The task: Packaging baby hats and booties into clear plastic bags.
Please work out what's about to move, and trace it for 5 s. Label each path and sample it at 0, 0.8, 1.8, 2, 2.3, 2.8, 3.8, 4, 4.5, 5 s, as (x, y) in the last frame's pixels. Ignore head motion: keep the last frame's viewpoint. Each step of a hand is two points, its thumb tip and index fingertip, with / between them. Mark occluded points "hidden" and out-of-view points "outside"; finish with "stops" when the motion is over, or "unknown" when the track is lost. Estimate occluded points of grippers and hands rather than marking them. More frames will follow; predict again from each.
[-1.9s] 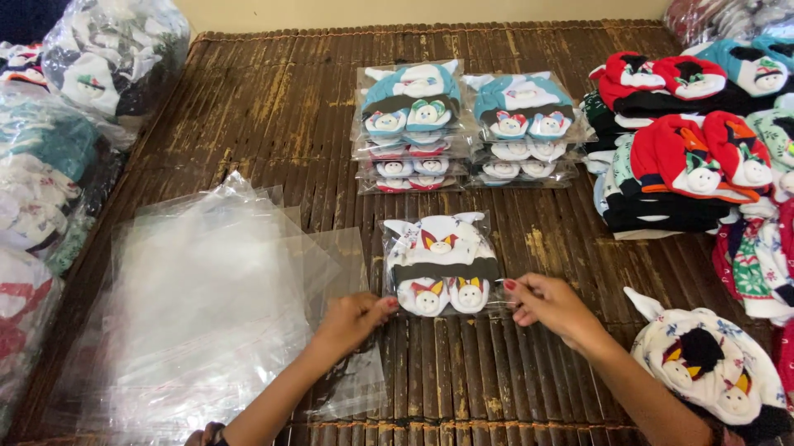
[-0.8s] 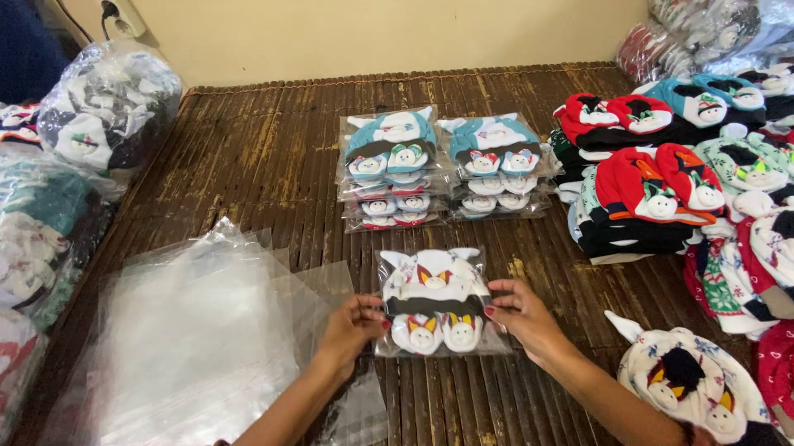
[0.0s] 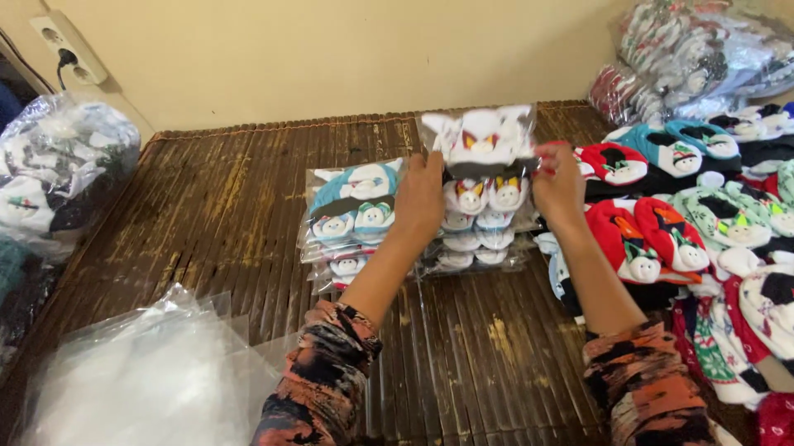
bagged white hat and booties set: (481, 161) (464, 185) (468, 191) (469, 192) (468, 187) (465, 178) (444, 149) (432, 148) (416, 148) (406, 126)
stack of bagged sets with teal and red booties: (354, 223) (354, 223) (371, 218) (368, 220) (370, 212) (369, 207) (368, 206) (366, 204) (364, 199) (358, 183)
stack of bagged sets with teal and white booties: (478, 240) (478, 240) (473, 242) (474, 245) (471, 242) (467, 233) (451, 208) (442, 207) (429, 207) (417, 184)
left hand: (434, 181)/(437, 168) (403, 172)/(392, 158) (366, 248)/(369, 273) (374, 245)/(368, 268) (379, 244)/(365, 270) (397, 251)/(382, 266) (312, 180)/(340, 213) (321, 180)/(344, 210) (329, 193)/(327, 202) (326, 185)/(328, 193)
right hand: (538, 169)/(537, 148) (519, 174)/(533, 175) (525, 180)/(536, 207) (519, 187)/(528, 210) (515, 187)/(523, 208) (514, 187)/(527, 203) (514, 162)/(512, 209) (506, 168)/(503, 215) (499, 175)/(497, 211) (487, 165)/(474, 195)

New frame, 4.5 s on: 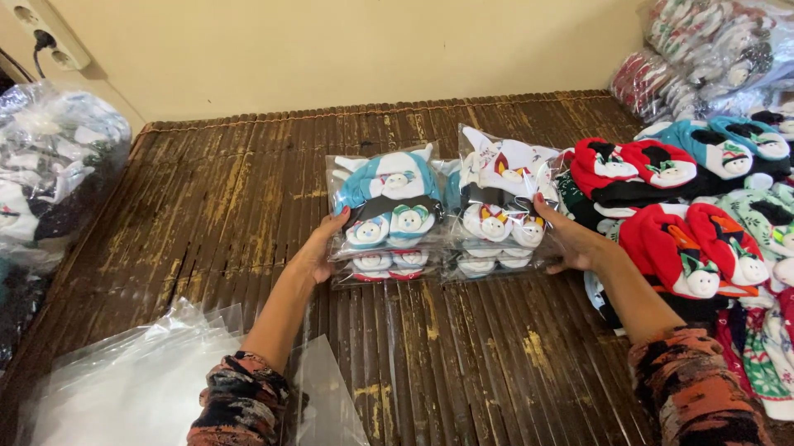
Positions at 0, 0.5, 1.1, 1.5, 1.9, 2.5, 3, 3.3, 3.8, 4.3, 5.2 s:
bagged white hat and booties set: (504, 191) (489, 174) (469, 127) (471, 125) (472, 124) (513, 191) (480, 140) stops
stack of bagged sets with teal and red booties: (387, 214) (381, 198) (375, 154) (376, 154) (377, 151) (372, 183) stops
stack of bagged sets with teal and white booties: (495, 250) (478, 228) (456, 160) (460, 153) (467, 142) (489, 220) stops
white baby hat with black brim: hidden hidden hidden hidden hidden hidden hidden outside outside (594, 419) (459, 419)
white bunny bootie: hidden hidden hidden hidden hidden hidden hidden outside outside outside (440, 406)
white bunny bootie: hidden hidden hidden hidden hidden hidden hidden outside outside outside (484, 397)
left hand: (347, 206)/(340, 212) (341, 196)/(340, 201) (339, 150)/(341, 161) (337, 136)/(327, 148) (329, 122)/(315, 125) (396, 263)/(378, 226) (434, 422)/(434, 367) outside outside outside/(467, 432) (440, 422)/(415, 379)
right hand: (540, 189)/(529, 224) (524, 176)/(502, 206) (495, 126)/(484, 161) (490, 122)/(510, 137) (498, 120)/(521, 121) (540, 203)/(554, 192) (593, 262)/(589, 236) outside/(683, 422) outside (578, 418)/(586, 388) (478, 396)/(492, 367)

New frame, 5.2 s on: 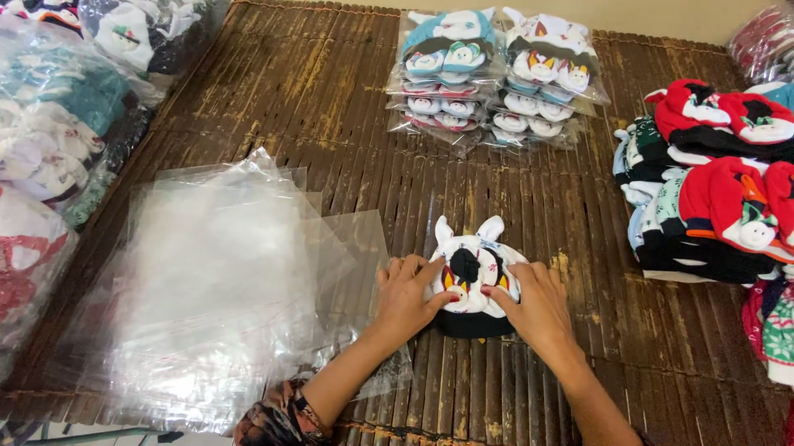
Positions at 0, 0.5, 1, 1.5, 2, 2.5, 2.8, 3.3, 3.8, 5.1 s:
white baby hat with black brim: (475, 280) (493, 274) (493, 274) (485, 279) (484, 276) (498, 276) stops
white bunny bootie: (460, 278) (465, 283) (467, 288) (540, 261) (528, 311) (493, 323) (476, 329) (478, 328) (476, 327) (466, 330)
white bunny bootie: (498, 280) (565, 266) (573, 271) stops
clear plastic bag: (354, 295) (354, 295) (354, 295) (354, 295) (354, 295) (354, 295) (354, 295) (369, 326) (333, 290) (333, 290)
left hand: (456, 296)/(442, 261) (453, 291)/(441, 273) (455, 290)/(455, 287) (458, 313)/(460, 302) (470, 303)/(474, 290) (482, 305)/(492, 297) (451, 341)/(453, 304) (403, 347)/(404, 296) (437, 323)/(441, 296) (472, 343)/(469, 320)
right hand: (491, 290)/(510, 273) (574, 264)/(589, 246) (456, 315)/(460, 274) (559, 254)/(554, 251) (527, 324)/(544, 301) (476, 336)/(472, 323) (506, 348)/(490, 319) (496, 337)/(501, 322) (479, 336)/(491, 321) (485, 341)/(483, 334)

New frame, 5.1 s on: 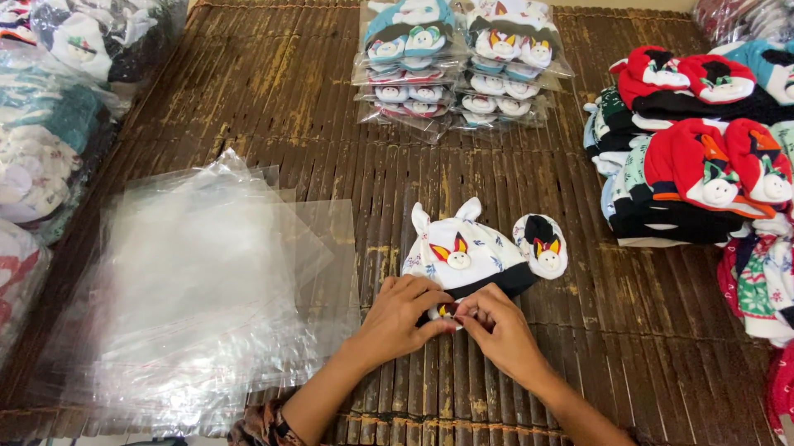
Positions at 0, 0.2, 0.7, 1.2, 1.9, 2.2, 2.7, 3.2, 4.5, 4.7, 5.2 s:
white bunny bootie: (541, 245) (541, 245) (541, 245) (541, 245) (540, 246) (540, 240) (560, 277) (499, 306) (505, 290) stops
left hand: (449, 323)/(446, 302) (446, 323)/(442, 305) (442, 309)/(443, 281) (436, 297)/(435, 264) (432, 284)/(432, 263) (483, 296)/(491, 289) (483, 271)/(485, 266) (492, 269)/(492, 266) (482, 273)/(489, 276) (477, 270)/(487, 269) (502, 287)/(496, 279)
right hand: (464, 321)/(462, 314) (460, 319)/(460, 296) (462, 302)/(465, 293) (461, 308)/(454, 295) (544, 255)/(564, 240) (542, 251)/(559, 234) (566, 293)/(565, 261) (506, 311)/(498, 281) (511, 283)/(515, 278) (508, 285)/(509, 279) (522, 279)/(520, 271)

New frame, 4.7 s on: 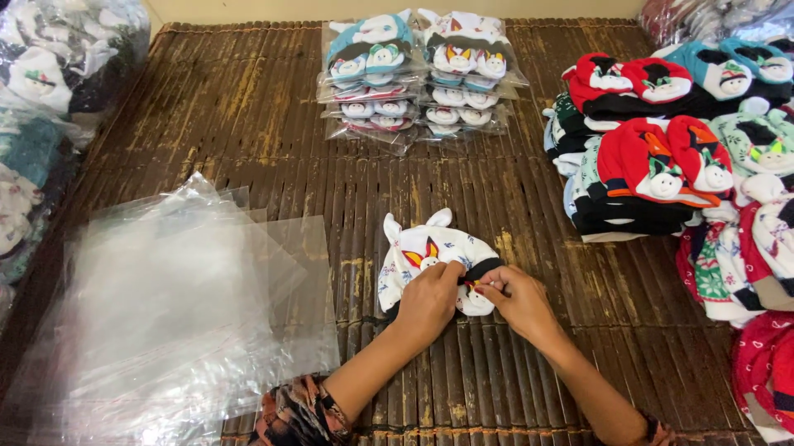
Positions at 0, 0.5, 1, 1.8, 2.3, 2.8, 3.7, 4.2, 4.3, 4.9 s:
clear plastic bag: (285, 301) (285, 301) (285, 301) (285, 301) (285, 301) (285, 301) (285, 301) (277, 311) (278, 313) (313, 290)
left hand: (450, 279)/(459, 277) (474, 294)/(468, 287) (461, 290)/(466, 277) (435, 260)/(445, 250) (409, 313)/(402, 301) (406, 301)/(405, 291) (391, 293)/(390, 276) (243, 312)/(237, 306) (246, 306)/(241, 300) (319, 292)/(315, 294)
right hand: (482, 292)/(483, 286) (494, 285)/(492, 278) (492, 285)/(482, 267) (498, 274)/(486, 268) (437, 303)/(439, 297) (440, 296)/(439, 294) (473, 278)/(477, 276) (493, 264)/(493, 262) (491, 266)/(490, 262) (424, 321)/(416, 282)

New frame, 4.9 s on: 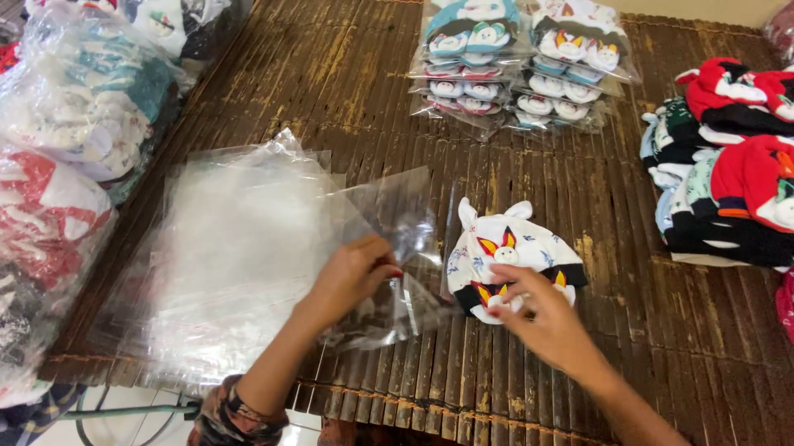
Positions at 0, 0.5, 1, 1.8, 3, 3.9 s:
white baby hat with black brim: (512, 255) (512, 255) (507, 259) (583, 327) (517, 307) (514, 300)
white bunny bootie: (491, 305) (491, 305) (492, 309) (573, 397) (502, 360) (506, 360)
white bunny bootie: (557, 292) (557, 292) (551, 301) (653, 384) (584, 327) (582, 323)
clear plastic bag: (385, 260) (430, 233) (421, 215) (444, 223) (438, 220) (440, 209)
left hand: (391, 263)/(387, 264) (455, 296)/(452, 281) (428, 248)/(429, 243) (489, 266)/(493, 260) (480, 246)/(494, 242) (523, 283)/(533, 262)
right hand: (496, 309)/(492, 270) (495, 265)/(495, 280) (539, 258)/(564, 255) (613, 333)/(600, 295) (488, 300)/(485, 263) (491, 297)/(493, 281)

